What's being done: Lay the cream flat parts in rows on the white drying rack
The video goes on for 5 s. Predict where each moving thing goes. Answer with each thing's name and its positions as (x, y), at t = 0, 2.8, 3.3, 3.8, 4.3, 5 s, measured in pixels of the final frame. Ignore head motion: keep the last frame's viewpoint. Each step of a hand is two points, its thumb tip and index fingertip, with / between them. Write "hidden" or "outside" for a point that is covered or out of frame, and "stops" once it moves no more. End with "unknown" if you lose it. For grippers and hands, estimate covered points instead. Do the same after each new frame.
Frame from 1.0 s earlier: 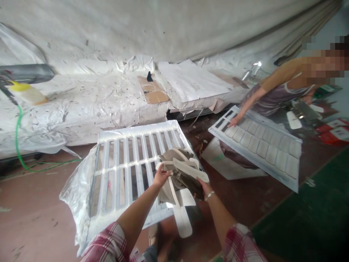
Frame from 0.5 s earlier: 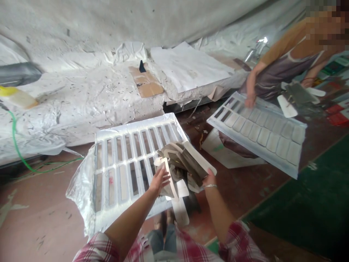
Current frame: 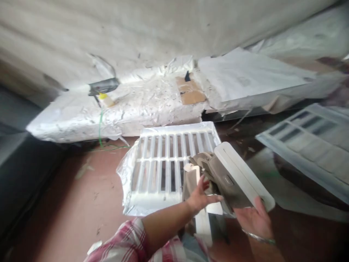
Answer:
cream flat part with olive fabric: (243, 176) (132, 174) (133, 174) (132, 174) (133, 171) (133, 171)
cream flat part with olive fabric: hidden (189, 182) (189, 182) (189, 182) (189, 182) (162, 178)
right hand: (249, 194)/(236, 185) (134, 178)/(135, 179) (136, 176)/(137, 179) (135, 177)/(136, 179) (162, 178)/(165, 176) (159, 180)/(159, 179)

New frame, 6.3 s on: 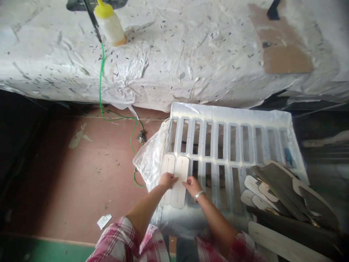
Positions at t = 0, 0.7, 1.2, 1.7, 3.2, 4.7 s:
left hand: (177, 178)/(173, 183) (175, 180)/(172, 185) (173, 177)/(171, 177) (176, 186)/(180, 169) (171, 197)/(174, 182) (196, 190)/(193, 193)

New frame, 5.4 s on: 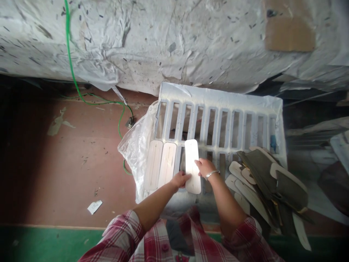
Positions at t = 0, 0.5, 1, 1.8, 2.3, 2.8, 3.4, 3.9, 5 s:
cream flat part with olive fabric: (193, 167) (183, 165) (182, 168) (180, 168) (184, 171) stops
cream flat part with olive fabric: hidden hidden hidden hidden (255, 233) (237, 210) (216, 183) (196, 171) (199, 172)
left hand: (190, 174)/(188, 176) (178, 175)/(176, 180) (177, 177)/(174, 185) (173, 178)/(169, 176) (174, 186)/(180, 178) (177, 195)/(184, 186) (185, 177)/(187, 164) (185, 176)/(187, 157) (188, 174)/(190, 160)
right hand: (195, 160)/(198, 167) (187, 163)/(188, 167) (186, 164)/(186, 169) (182, 164)/(185, 170) (211, 192)/(210, 191) unknown

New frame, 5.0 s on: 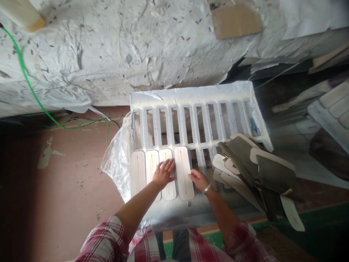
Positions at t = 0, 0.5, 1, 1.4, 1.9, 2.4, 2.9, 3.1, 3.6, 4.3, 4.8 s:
cream flat part with olive fabric: (184, 173) (180, 174) (181, 161) stops
cream flat part with olive fabric: hidden (289, 210) (289, 210) (278, 202) (199, 171) (127, 149) (131, 132) (135, 132) (132, 130) (134, 132) (133, 126)
left hand: (175, 178)/(174, 162) (176, 176)/(175, 161) (175, 178)/(175, 163) (174, 183)/(176, 165) (185, 165)/(184, 154) (114, 139)/(120, 138) (124, 121)/(127, 123) (128, 123)/(129, 126) (126, 122)/(125, 127) (128, 124)/(127, 129) (129, 124)/(130, 127)
right hand: (188, 175)/(191, 177) (185, 175)/(189, 177) (203, 175)/(206, 175) (293, 193)/(280, 188) unknown

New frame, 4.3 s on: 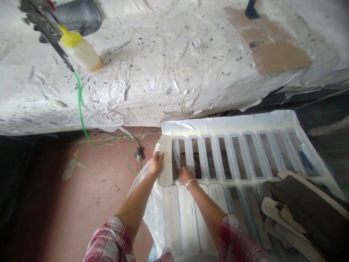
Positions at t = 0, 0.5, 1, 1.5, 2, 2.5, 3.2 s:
left hand: (162, 154)/(160, 158) (163, 155)/(164, 157) (164, 157)/(163, 159) (163, 158)/(163, 161) (162, 152)/(164, 158) (165, 154)/(161, 156) (166, 178)/(163, 169)
right hand: (181, 170)/(179, 172) (171, 171)/(169, 171) (197, 169)/(198, 168) (204, 180)/(209, 170) (204, 176)/(205, 169) (174, 172)/(176, 175) (172, 169)/(174, 173)

